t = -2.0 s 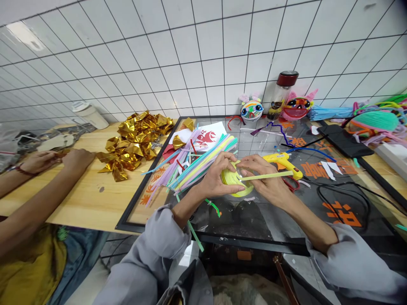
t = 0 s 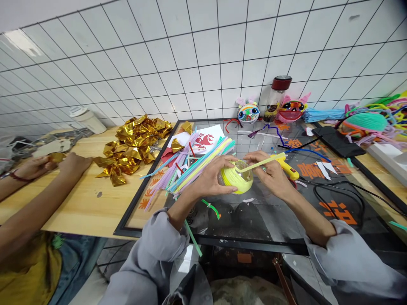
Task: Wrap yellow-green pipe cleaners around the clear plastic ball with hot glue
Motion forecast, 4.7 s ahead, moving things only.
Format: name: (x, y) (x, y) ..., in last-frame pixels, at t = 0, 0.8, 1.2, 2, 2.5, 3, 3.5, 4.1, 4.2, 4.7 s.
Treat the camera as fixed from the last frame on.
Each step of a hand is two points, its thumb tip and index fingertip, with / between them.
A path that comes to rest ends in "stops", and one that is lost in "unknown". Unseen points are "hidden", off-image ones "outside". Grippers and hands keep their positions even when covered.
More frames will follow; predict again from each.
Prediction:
right hand: (249, 163)/(241, 162) (247, 162)/(237, 164) (244, 164)/(235, 165) (243, 168)/(231, 167) (242, 167)/(228, 165) (239, 173)/(237, 163) (230, 162)/(236, 168) (238, 163)/(241, 163) (245, 161)/(243, 157) (250, 170)/(237, 165)

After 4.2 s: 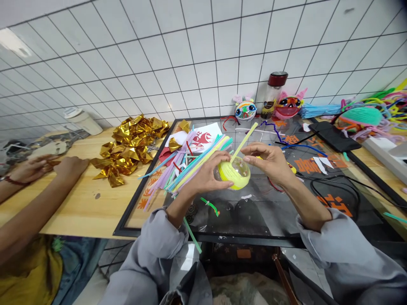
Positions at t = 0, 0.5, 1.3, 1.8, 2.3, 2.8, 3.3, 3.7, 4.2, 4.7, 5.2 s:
yellow hot glue gun: (282, 161) (282, 161) (282, 161) (282, 161) (282, 161) (276, 157) (273, 156) (270, 148) (268, 146) (264, 147) (263, 148)
right hand: (242, 158)/(241, 154) (248, 167)/(235, 162) (249, 173)/(231, 162) (251, 170)/(237, 163) (250, 166)/(238, 158) (271, 164)/(283, 163) (279, 163)/(279, 159) (276, 162)/(273, 158) (261, 158)/(269, 157) stops

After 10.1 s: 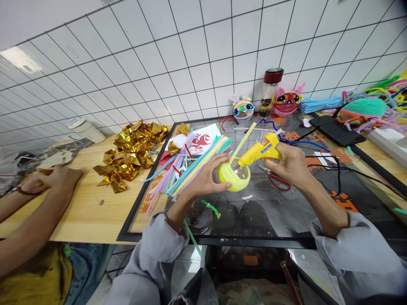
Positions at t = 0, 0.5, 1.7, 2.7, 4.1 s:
yellow hot glue gun: (263, 149) (264, 149) (263, 150) (275, 153) (279, 153)
right hand: (266, 160)/(273, 160) (266, 160)/(273, 161) (264, 159)/(272, 161) (270, 157)/(280, 155) (245, 173)/(247, 176)

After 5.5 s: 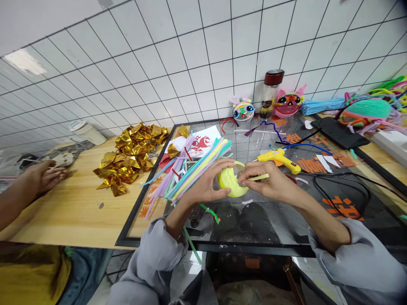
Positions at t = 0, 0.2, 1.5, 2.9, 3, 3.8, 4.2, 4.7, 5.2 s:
left hand: (234, 192)/(238, 168) (235, 191)/(238, 168) (233, 175)/(237, 168) (233, 174)/(233, 165) (233, 174)/(234, 166) (234, 175)/(232, 173) (233, 175)/(233, 168) (235, 176)/(232, 176) (236, 178)/(232, 169)

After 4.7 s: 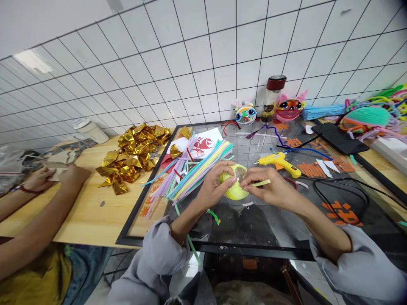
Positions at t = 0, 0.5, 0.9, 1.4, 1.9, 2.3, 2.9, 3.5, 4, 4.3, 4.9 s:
right hand: (243, 187)/(240, 191) (243, 187)/(241, 192) (244, 187)/(241, 191) (244, 187)/(241, 191) (244, 187)/(246, 190) (245, 188)/(247, 189) (242, 188)/(248, 195) (254, 188)/(251, 189) (250, 177)/(231, 181) (248, 177)/(230, 177) (246, 180)/(231, 184)

